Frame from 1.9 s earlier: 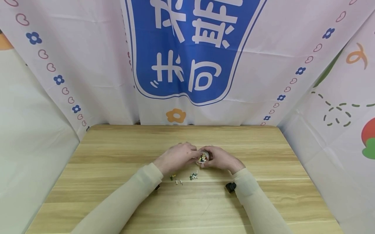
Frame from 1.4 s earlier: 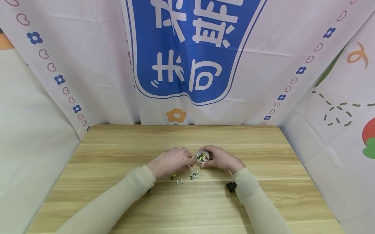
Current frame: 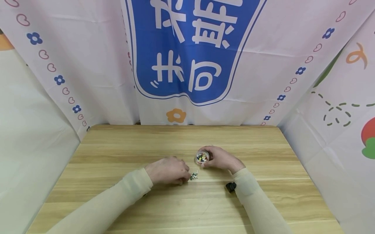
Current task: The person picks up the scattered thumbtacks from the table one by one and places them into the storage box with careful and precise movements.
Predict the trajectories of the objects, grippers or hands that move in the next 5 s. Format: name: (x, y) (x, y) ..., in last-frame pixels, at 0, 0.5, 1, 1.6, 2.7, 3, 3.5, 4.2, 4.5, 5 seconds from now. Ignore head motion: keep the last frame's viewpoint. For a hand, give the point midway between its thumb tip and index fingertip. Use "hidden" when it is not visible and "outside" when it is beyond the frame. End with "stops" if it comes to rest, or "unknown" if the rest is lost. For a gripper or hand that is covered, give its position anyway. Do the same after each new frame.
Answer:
left hand: (177, 182) (180, 179) (185, 169) (191, 158) (189, 161) (184, 166) (173, 171) (169, 174) (171, 172) (179, 168)

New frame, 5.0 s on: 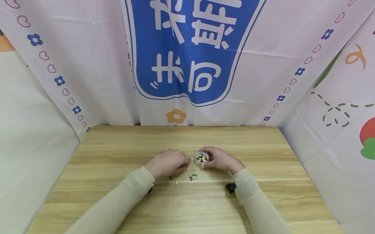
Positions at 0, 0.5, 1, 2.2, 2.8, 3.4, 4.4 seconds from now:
left hand: (179, 169) (188, 161) (194, 155) (186, 166) (176, 176) (172, 182) (177, 174)

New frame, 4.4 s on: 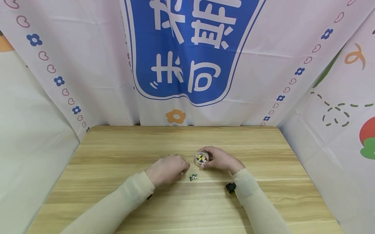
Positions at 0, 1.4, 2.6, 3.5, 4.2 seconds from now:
left hand: (176, 174) (193, 158) (188, 159) (172, 170) (165, 178)

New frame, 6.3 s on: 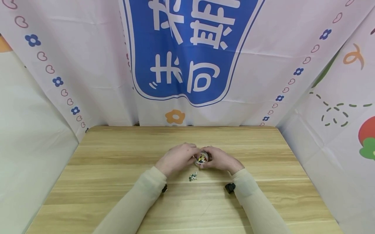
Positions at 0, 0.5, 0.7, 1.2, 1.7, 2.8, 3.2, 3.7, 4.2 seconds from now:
left hand: (193, 159) (194, 158) (193, 161) (188, 173) (185, 177) (188, 167) (192, 161) (194, 158) (193, 161)

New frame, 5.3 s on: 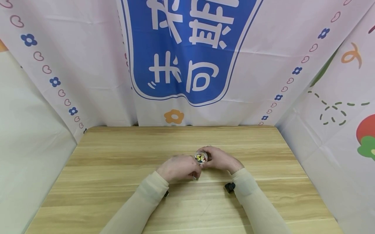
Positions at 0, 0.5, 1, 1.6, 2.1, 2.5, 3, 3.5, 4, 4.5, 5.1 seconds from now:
left hand: (190, 179) (190, 179) (189, 179) (190, 168) (193, 158) (193, 158) (192, 167) (188, 174) (188, 175) (188, 174) (190, 169)

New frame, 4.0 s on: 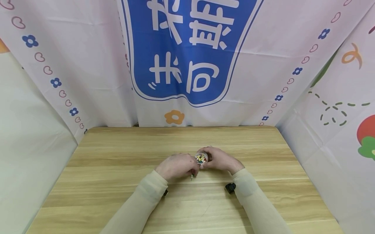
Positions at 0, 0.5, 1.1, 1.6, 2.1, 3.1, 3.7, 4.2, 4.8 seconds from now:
left hand: (188, 176) (188, 175) (190, 169) (194, 161) (196, 157) (190, 173) (186, 177) (190, 173) (192, 162)

